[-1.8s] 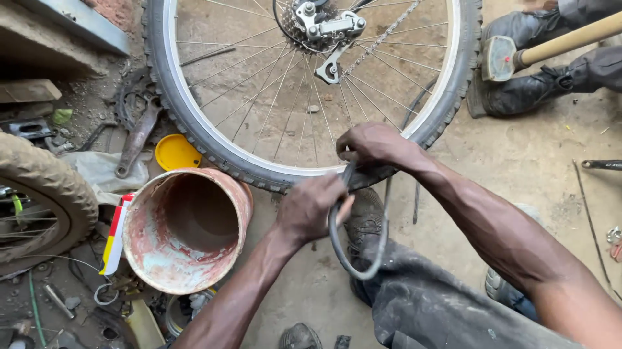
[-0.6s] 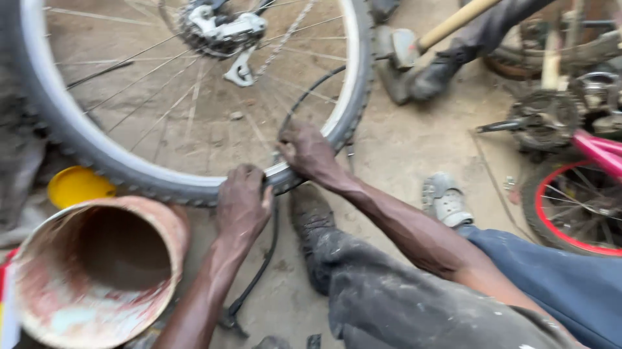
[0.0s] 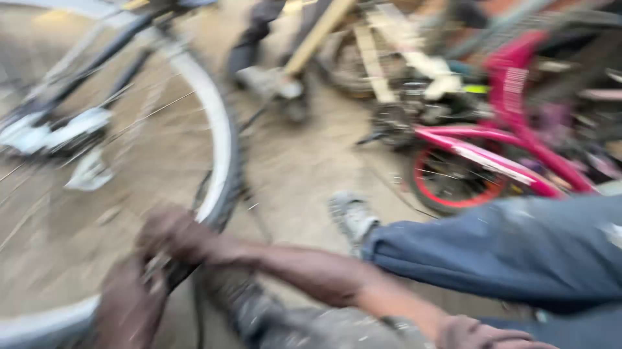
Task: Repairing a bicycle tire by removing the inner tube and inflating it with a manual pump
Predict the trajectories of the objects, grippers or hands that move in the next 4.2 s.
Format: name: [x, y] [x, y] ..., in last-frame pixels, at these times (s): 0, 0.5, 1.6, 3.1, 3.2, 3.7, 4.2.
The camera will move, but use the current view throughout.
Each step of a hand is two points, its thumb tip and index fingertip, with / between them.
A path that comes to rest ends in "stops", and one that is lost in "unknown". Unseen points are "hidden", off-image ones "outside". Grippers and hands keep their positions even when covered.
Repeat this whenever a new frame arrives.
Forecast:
black pump hose: [198, 301] [189, 288] stops
left hand: [155, 273]/[144, 265] [162, 242]/[147, 232] [168, 279]/[134, 240] outside outside unknown
right hand: [155, 244]/[142, 243] [155, 184]/[158, 186] [212, 241]/[204, 248] outside outside unknown

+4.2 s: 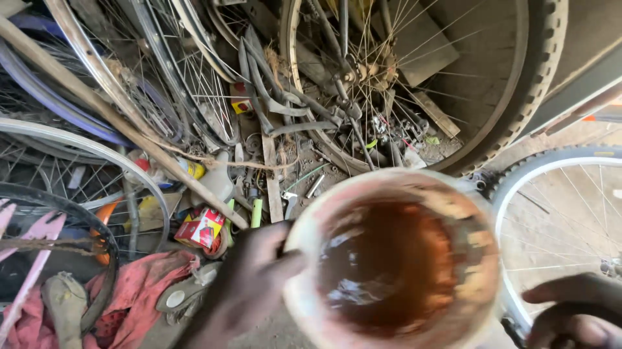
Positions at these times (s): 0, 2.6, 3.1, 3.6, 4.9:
worn pink plastic bucket: [391, 262] [469, 241] stops
small open tin can: hidden [375, 297] [232, 292] [279, 260] hidden
yellow plastic lid: [468, 200] [468, 200] [468, 200] [468, 200] [465, 249]
left hand: [303, 263]/[307, 263] [378, 332]/[362, 277] [259, 297]/[211, 283] [272, 276]/[265, 251] [315, 238]/[329, 229]

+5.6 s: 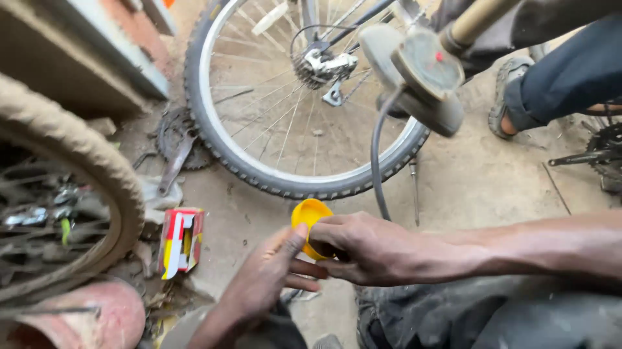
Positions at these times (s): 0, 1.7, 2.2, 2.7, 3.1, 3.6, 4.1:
yellow plastic lid: [313, 227] [284, 237] stops
left hand: [300, 231]/[320, 236] [312, 187]/[309, 183] [283, 192]/[284, 188] [281, 192]/[281, 192] [273, 191]/[274, 188] stops
right hand: [324, 266]/[322, 256] [383, 196]/[365, 200] unknown

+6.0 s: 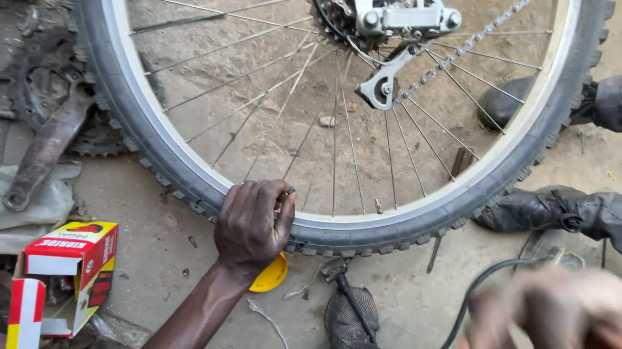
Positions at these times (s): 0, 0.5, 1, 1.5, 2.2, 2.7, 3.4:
right hand: [598, 324]/outside [410, 215]/[411, 230] [441, 223]/[434, 229] [345, 342]/[339, 338] outside outside outside

